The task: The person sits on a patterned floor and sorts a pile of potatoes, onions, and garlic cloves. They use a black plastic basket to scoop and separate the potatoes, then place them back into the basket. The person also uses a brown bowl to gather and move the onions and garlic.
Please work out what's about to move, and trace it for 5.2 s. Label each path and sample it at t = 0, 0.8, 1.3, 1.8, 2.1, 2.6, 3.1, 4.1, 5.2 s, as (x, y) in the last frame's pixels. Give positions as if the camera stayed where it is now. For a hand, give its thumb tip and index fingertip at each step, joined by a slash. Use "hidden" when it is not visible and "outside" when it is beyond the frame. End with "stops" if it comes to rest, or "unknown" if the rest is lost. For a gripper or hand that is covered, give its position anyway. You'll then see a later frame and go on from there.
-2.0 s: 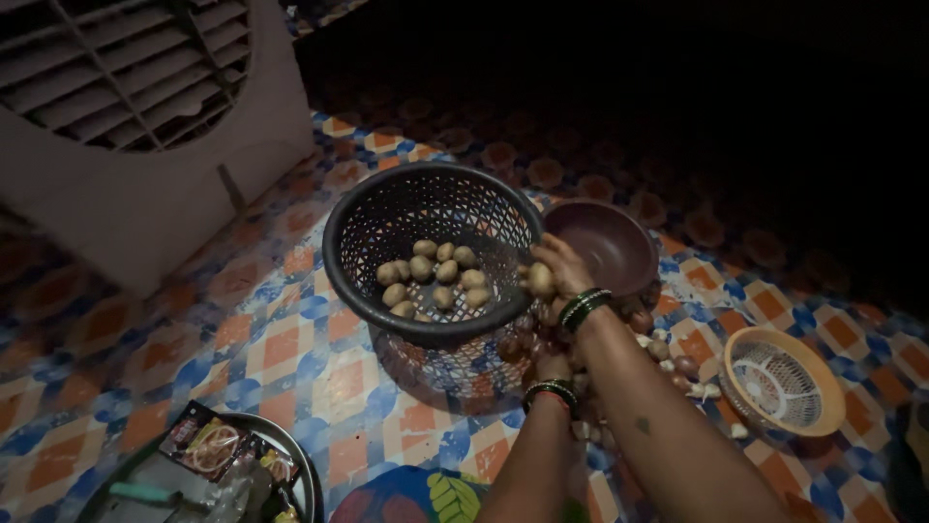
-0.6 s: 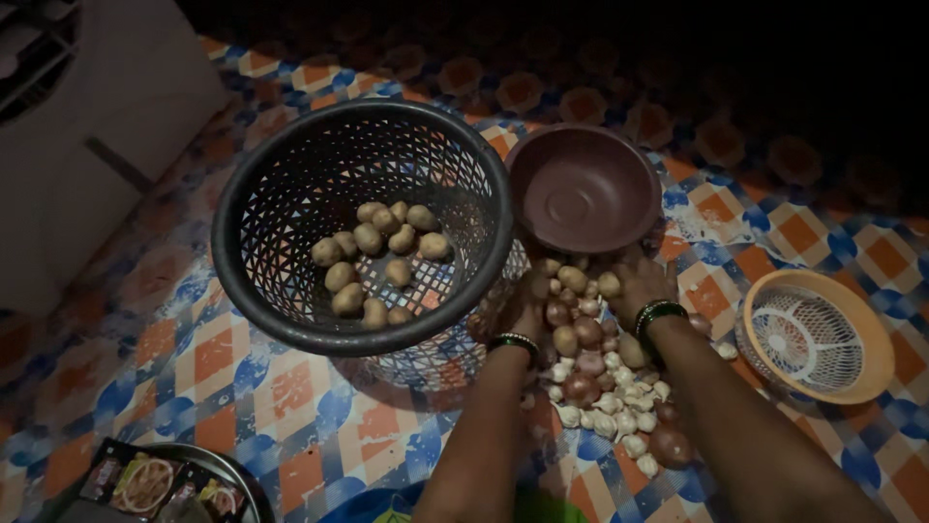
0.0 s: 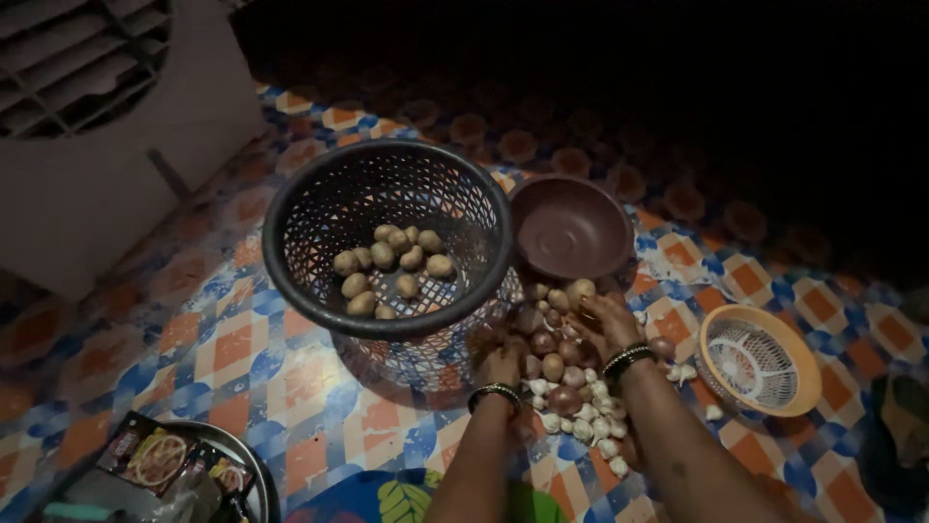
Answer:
brown plastic bowl: (569, 228) (569, 228) (569, 228) (569, 228) (569, 228) (569, 223) (591, 212) stops
potato: (581, 292) (574, 286) (382, 295) (382, 295) (382, 295) (382, 295) hidden hidden hidden
potato: hidden hidden hidden (585, 310) (600, 263) (390, 318) stops
left hand: (516, 345)/(505, 355) (543, 383)/(504, 368) (564, 328)/(550, 286) (558, 343)/(549, 309) (550, 344)/(542, 313) (547, 349)/(542, 317) (550, 346)/(550, 316) (554, 364)/(559, 329) (555, 344)/(546, 323)
right hand: (588, 300)/(586, 297) (570, 281)/(571, 270) (574, 310)/(572, 282) (580, 315)/(583, 303) (613, 252)/(612, 243) (554, 247)/(558, 235) (588, 278)/(593, 263) (550, 296)/(548, 287) (567, 305)/(559, 290)

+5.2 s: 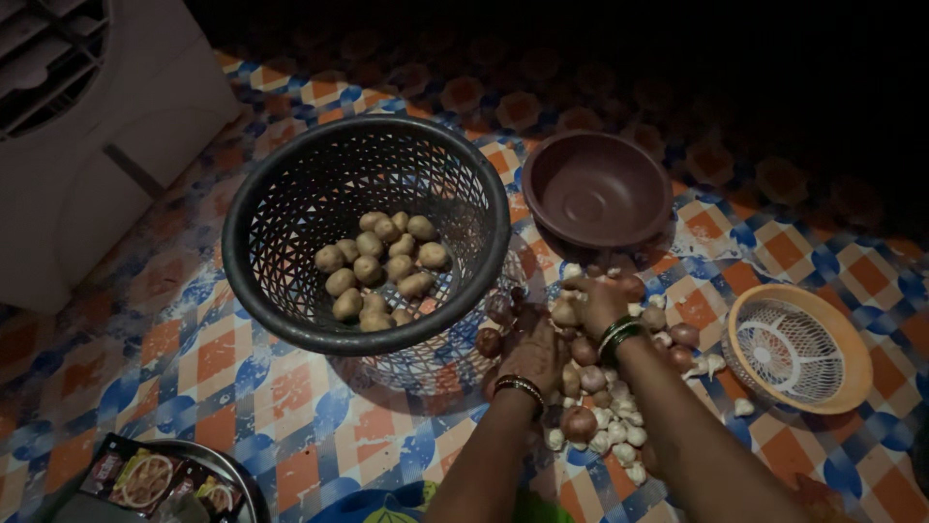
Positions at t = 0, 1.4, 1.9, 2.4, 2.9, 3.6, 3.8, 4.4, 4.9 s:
handful of potatoes: (568, 311) (627, 352) (634, 357) (582, 300) (398, 262) hidden hidden hidden hidden
potato: hidden hidden hidden hidden hidden (656, 323) (656, 323) (475, 225) hidden
left hand: (559, 342)/(549, 317) (544, 379)/(568, 354) (557, 384)/(562, 348) (566, 382)/(560, 347) (557, 385)/(557, 347) (519, 335)/(519, 330) (474, 346)/(480, 358) (516, 379)/(497, 379) (540, 408)/(498, 379)
right hand: (572, 299)/(563, 282) (619, 386)/(627, 343) (642, 332)/(626, 336) (598, 266)/(571, 267) (581, 255)/(572, 245) (553, 382)/(548, 359) (554, 387)/(549, 356) (597, 231)/(596, 204) (652, 318)/(644, 309)

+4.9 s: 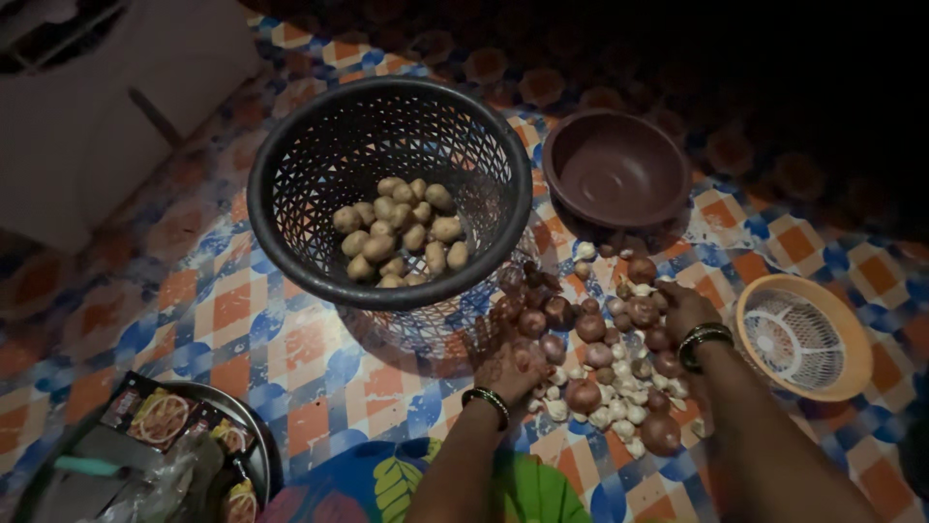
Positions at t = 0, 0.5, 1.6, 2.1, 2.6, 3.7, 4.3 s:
pile of onions and garlic: (601, 352) (601, 352) (601, 352) (649, 341) (653, 361) (662, 391) (679, 417)
left hand: (549, 374)/(509, 345) (548, 370)/(513, 348) (552, 251)/(567, 273) (610, 263)/(602, 234) (627, 300)/(616, 271) (584, 327)/(560, 292) (569, 371)/(525, 344)
right hand: (666, 296)/(658, 286) (660, 245)/(663, 245) (669, 271)/(704, 248) (632, 261)/(634, 268) (624, 296)/(620, 269) (685, 361)/(695, 340) (677, 417)/(687, 403)

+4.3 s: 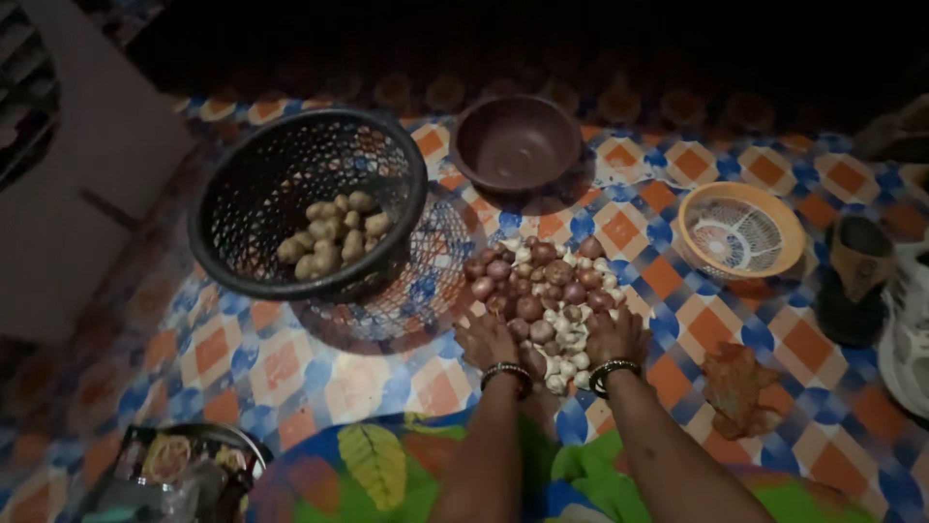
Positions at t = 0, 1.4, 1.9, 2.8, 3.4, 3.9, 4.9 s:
brown plastic bowl: (515, 144) (515, 144) (515, 144) (515, 144) (515, 144) (515, 144) (521, 171)
pile of onions and garlic: (546, 305) (545, 289) (556, 294) (544, 306) (549, 320) (556, 294) (550, 351)
left hand: (499, 314)/(458, 305) (565, 383)/(559, 372) (531, 363)/(529, 356) (484, 341)/(447, 317) (491, 324)/(458, 298) (506, 310)/(483, 274) (489, 216)/(480, 212)
right hand: (592, 322)/(599, 310) (568, 393)/(557, 394) (567, 386)/(557, 377) (611, 332)/(622, 322) (593, 328)/(598, 303) (535, 359)/(522, 323) (520, 218)/(511, 209)

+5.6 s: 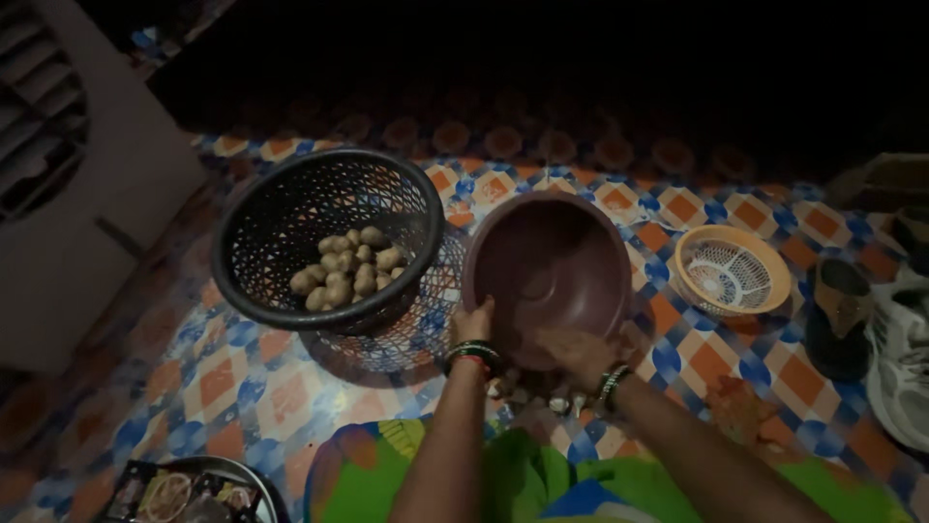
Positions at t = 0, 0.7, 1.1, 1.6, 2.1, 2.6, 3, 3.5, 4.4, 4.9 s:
brown plastic bowl: (547, 279) (564, 262) (570, 280) (561, 311) (554, 320) (579, 278) (623, 296) (558, 255) (516, 189) (504, 224)
left hand: (494, 298)/(479, 301) (536, 318)/(493, 303) (517, 311)/(485, 294) (495, 325)/(484, 311) (492, 319)/(485, 309) (530, 334)/(545, 272) (588, 349)/(643, 315) (500, 284)/(544, 237) (498, 232)/(466, 235) (518, 279)/(511, 281)
right hand: (565, 359)/(535, 331) (548, 366)/(543, 349) (558, 393)/(550, 353) (560, 331)/(572, 279) (601, 350)/(595, 335) (567, 362)/(564, 340) (709, 284)/(693, 270) (616, 259)/(606, 255) (654, 257)/(642, 263) (607, 280)/(600, 272)

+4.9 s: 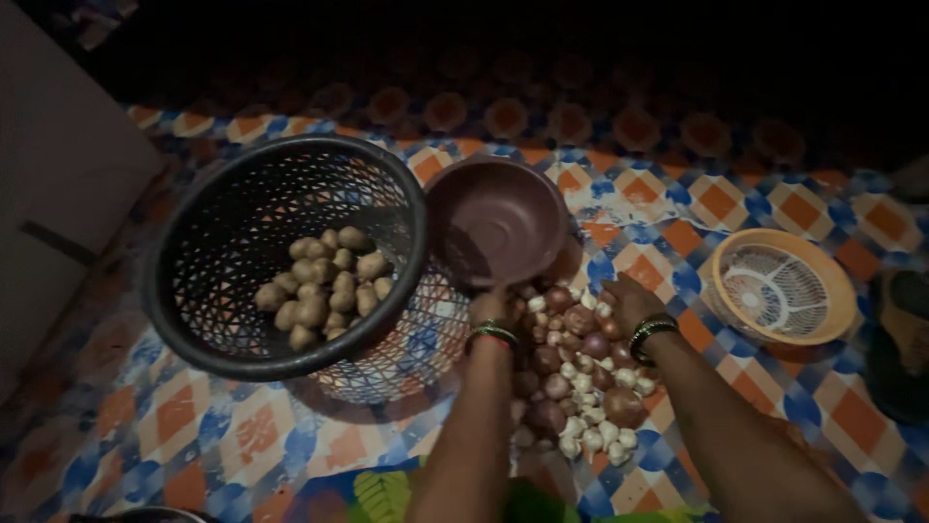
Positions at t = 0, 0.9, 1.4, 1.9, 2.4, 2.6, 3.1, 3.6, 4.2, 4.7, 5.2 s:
small red onion: hidden (569, 327) (554, 330) (540, 339) (546, 356) (553, 354) (502, 273) (472, 217) stops
small red onion: hidden hidden hidden hidden hidden hidden hidden (572, 318) (564, 316) (562, 341) (555, 352)
left hand: (510, 282)/(503, 283) (555, 303)/(555, 296) (533, 309)/(537, 303) (564, 334)/(549, 295) (564, 346)/(550, 312) (571, 352)/(557, 316) (509, 260)/(505, 256) (520, 300)/(516, 296) (542, 329)/(541, 320) (556, 339)/(551, 314) (568, 365)/(553, 328)
right hand: (611, 288)/(604, 277) (564, 332)/(566, 299) (566, 328)/(566, 300) (567, 327)/(555, 304) (568, 331)/(570, 324) (578, 328)/(575, 327) (580, 329)/(579, 330) (580, 326)/(582, 300) (562, 331)/(571, 303) (584, 338)/(579, 327) (571, 366)/(569, 344)

